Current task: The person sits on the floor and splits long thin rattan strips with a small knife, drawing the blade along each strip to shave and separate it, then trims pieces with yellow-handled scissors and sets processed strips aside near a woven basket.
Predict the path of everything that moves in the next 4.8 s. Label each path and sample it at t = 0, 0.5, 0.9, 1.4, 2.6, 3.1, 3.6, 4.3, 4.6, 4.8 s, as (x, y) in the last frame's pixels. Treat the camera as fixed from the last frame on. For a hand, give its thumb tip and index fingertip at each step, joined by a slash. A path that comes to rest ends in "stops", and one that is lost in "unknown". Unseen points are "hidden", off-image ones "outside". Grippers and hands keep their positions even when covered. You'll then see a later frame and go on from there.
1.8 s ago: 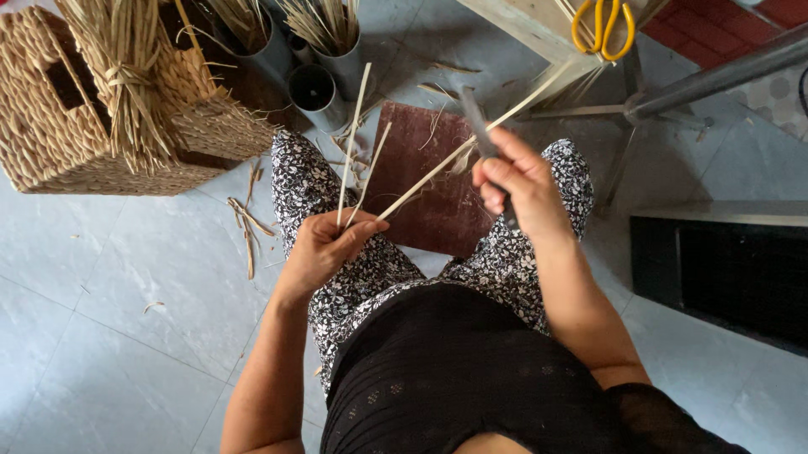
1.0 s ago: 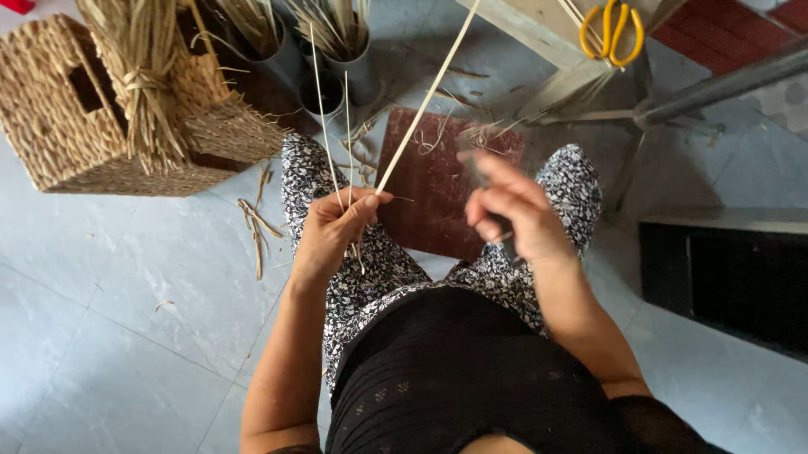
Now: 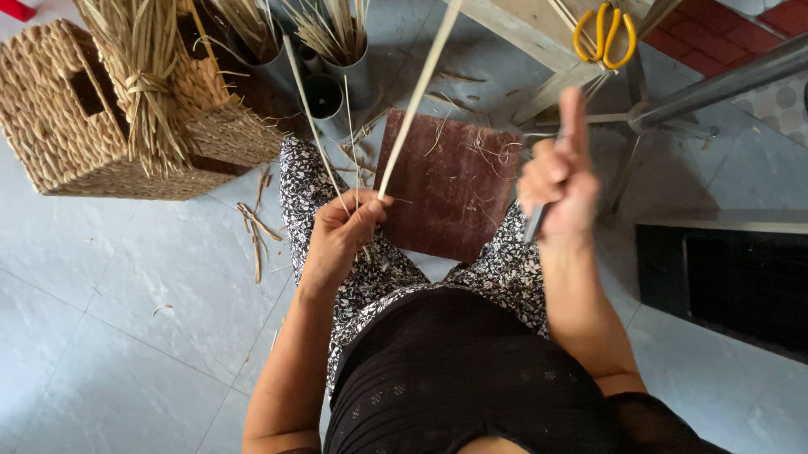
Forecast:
small black-handled knife: (545, 183) (450, 226) (489, 196) (450, 215) (461, 192) (552, 138) (482, 183) (540, 173) (544, 191) (517, 196)
flat pale rattan strip: (414, 107) (352, 155) (430, 150) (467, 149) (443, 158) (408, 169) (417, 193) (484, 100) (492, 151) (483, 184)
thin rattan strips: (336, 158) (335, 134) (368, 135) (399, 150) (349, 171) (313, 181) (375, 156) (441, 39) (456, 83) (455, 107)
left hand: (376, 204)/(386, 204) (389, 170)/(395, 171) (361, 181)/(360, 155) (397, 202)/(406, 199) (372, 230)/(380, 235) (347, 238)/(357, 241) (387, 209)/(393, 200) (487, 107)/(497, 91) (492, 157)/(501, 139) (484, 171)/(492, 158)
right hand: (556, 155)/(560, 98) (448, 217)/(431, 173) (493, 182)/(477, 139) (447, 205)/(430, 165) (453, 180)/(438, 148) (548, 113)/(538, 82) (474, 162)/(456, 125) (538, 158)/(536, 120) (539, 177)/(560, 109) (511, 178)/(513, 115)

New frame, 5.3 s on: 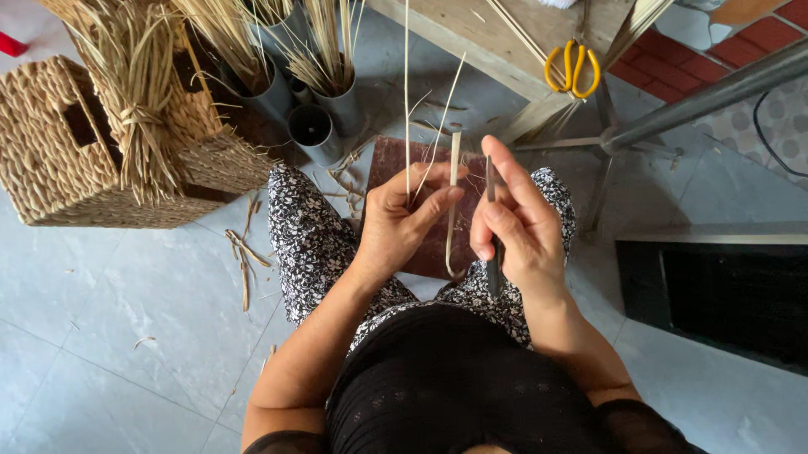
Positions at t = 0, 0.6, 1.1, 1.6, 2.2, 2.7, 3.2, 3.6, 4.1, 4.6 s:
small black-handled knife: (491, 221) (470, 231) (440, 283) (471, 225) (467, 226) (464, 230) (458, 235) (458, 232) (457, 231) (456, 225)
flat pale rattan strip: (452, 206) (444, 203) (404, 200) (431, 215) (432, 228) (439, 200) (432, 203) hidden hidden hidden
thin rattan strips: (419, 145) (408, 143) (372, 146) (400, 163) (393, 150) (390, 153) (381, 180) (395, 192) (392, 169) (420, 155)
left hand: (456, 192)/(462, 170) (445, 194)/(449, 178) (411, 176)/(420, 164) (434, 198)/(441, 167) (444, 188)/(447, 173) (443, 190)/(445, 178) (438, 188)/(434, 178) (432, 193)/(432, 179) (431, 188)/(430, 180) (426, 192)/(424, 180)
right hand: (486, 204)/(492, 142) (464, 212)/(456, 163) (439, 289)/(414, 265) (482, 215)/(468, 150) (477, 212)/(456, 156) (473, 216)/(454, 168) (467, 221)/(450, 175) (468, 218)/(451, 179) (467, 212)/(448, 176) (461, 206)/(445, 178)

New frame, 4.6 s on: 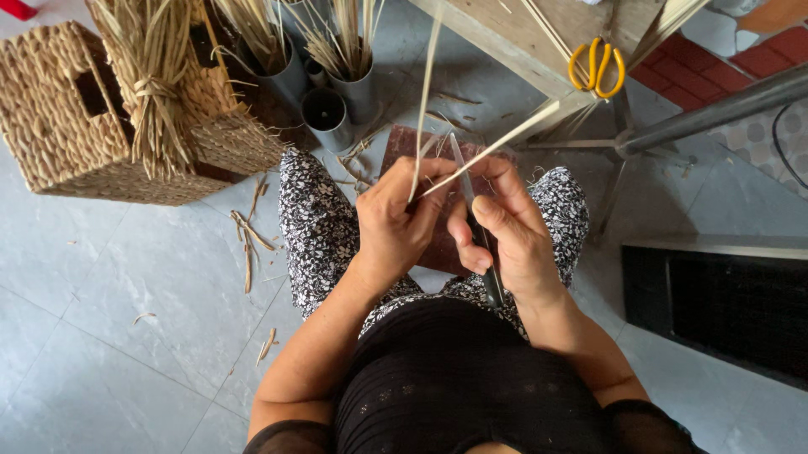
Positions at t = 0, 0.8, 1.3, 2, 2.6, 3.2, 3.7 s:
small black-handled knife: (473, 218) (474, 223) (461, 237) (446, 242) (448, 232) (436, 227) (447, 227)
flat pale rattan strip: hidden (410, 245) (401, 251) (403, 237) (407, 225) (410, 220) (416, 161)
thin rattan strips: (442, 145) (512, 143) (478, 145) (431, 140) (431, 133) (387, 105) (372, 103)
left hand: (444, 183)/(444, 170) (449, 185)/(442, 165) (436, 192)/(428, 172) (418, 187)/(408, 178) (423, 182)/(411, 170) (409, 157)/(400, 158) (403, 142)/(397, 144)
right hand: (480, 199)/(465, 170) (477, 191)/(454, 161) (461, 201)/(443, 180) (439, 206)/(422, 193) (445, 196)/(429, 186) (434, 201)/(422, 193) (452, 207)/(425, 175)

